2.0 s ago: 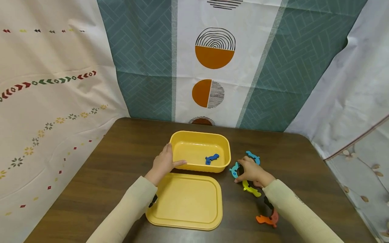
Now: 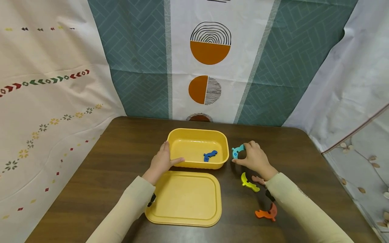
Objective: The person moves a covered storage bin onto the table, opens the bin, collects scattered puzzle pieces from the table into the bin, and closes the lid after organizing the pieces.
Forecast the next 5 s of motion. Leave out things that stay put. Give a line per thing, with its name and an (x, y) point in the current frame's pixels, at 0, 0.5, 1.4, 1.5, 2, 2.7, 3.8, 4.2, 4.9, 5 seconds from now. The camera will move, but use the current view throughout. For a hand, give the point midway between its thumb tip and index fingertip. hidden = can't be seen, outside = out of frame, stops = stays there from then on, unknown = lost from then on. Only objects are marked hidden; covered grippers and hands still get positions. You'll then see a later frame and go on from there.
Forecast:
turquoise puzzle piece: (237, 151) (233, 147) (221, 147) (220, 147) (213, 147) (208, 148) (205, 149) (205, 150) (205, 153) (204, 153)
right hand: (237, 155) (233, 151) (221, 151) (220, 150) (212, 151) (208, 151) (204, 153) stops

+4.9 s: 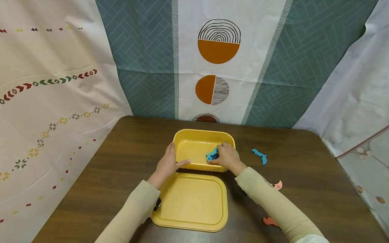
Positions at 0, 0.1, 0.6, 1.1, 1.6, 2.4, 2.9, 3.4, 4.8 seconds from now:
right hand: (211, 156) (211, 155) (210, 150) (214, 144) (215, 145) (247, 145) (253, 149) (259, 153) (260, 159)

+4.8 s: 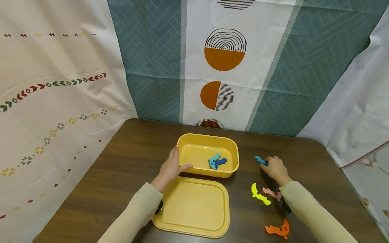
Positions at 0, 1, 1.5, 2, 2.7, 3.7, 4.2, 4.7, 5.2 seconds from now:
sky blue puzzle piece: (263, 161) (262, 163) (261, 162) (260, 162) (253, 159) (246, 150) (239, 147) (232, 146) (223, 150)
right hand: (263, 165) (263, 167) (262, 167) (260, 165) (253, 162) (247, 155) (239, 151) (233, 149) (224, 154)

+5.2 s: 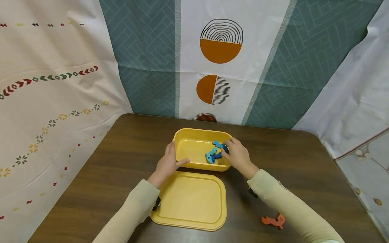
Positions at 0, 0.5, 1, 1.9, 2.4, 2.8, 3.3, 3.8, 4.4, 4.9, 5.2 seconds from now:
sky blue puzzle piece: (219, 145) (215, 147) (214, 148) (210, 153) (219, 160) stops
right hand: (221, 149) (216, 150) (214, 151) (211, 154) (210, 151) (211, 150) (212, 150) (225, 152) (237, 157) (245, 167) (247, 175)

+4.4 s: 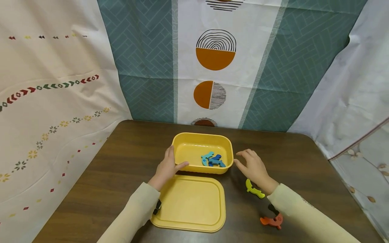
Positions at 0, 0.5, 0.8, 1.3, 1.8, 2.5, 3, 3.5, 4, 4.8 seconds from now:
neon yellow puzzle piece: (253, 190) (253, 190) (253, 190) (250, 184) (249, 185) (248, 185) (248, 184) (244, 181) (241, 181) (238, 178)
right hand: (234, 158) (242, 168) (244, 175) (245, 186) (244, 187) (243, 186) (244, 186) (241, 183) (238, 183) (235, 180)

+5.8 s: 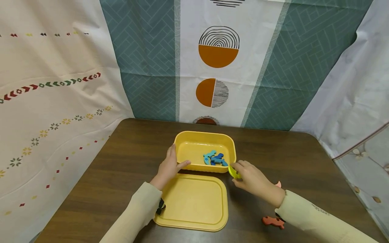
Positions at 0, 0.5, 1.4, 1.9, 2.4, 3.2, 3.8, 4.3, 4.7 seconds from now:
neon yellow puzzle piece: (234, 173) (228, 168) (217, 161) (212, 156) (205, 154) (201, 155) (197, 160) stops
right hand: (230, 174) (224, 169) (214, 161) (209, 156) (202, 154) (197, 156) (196, 156) (201, 156) (209, 155)

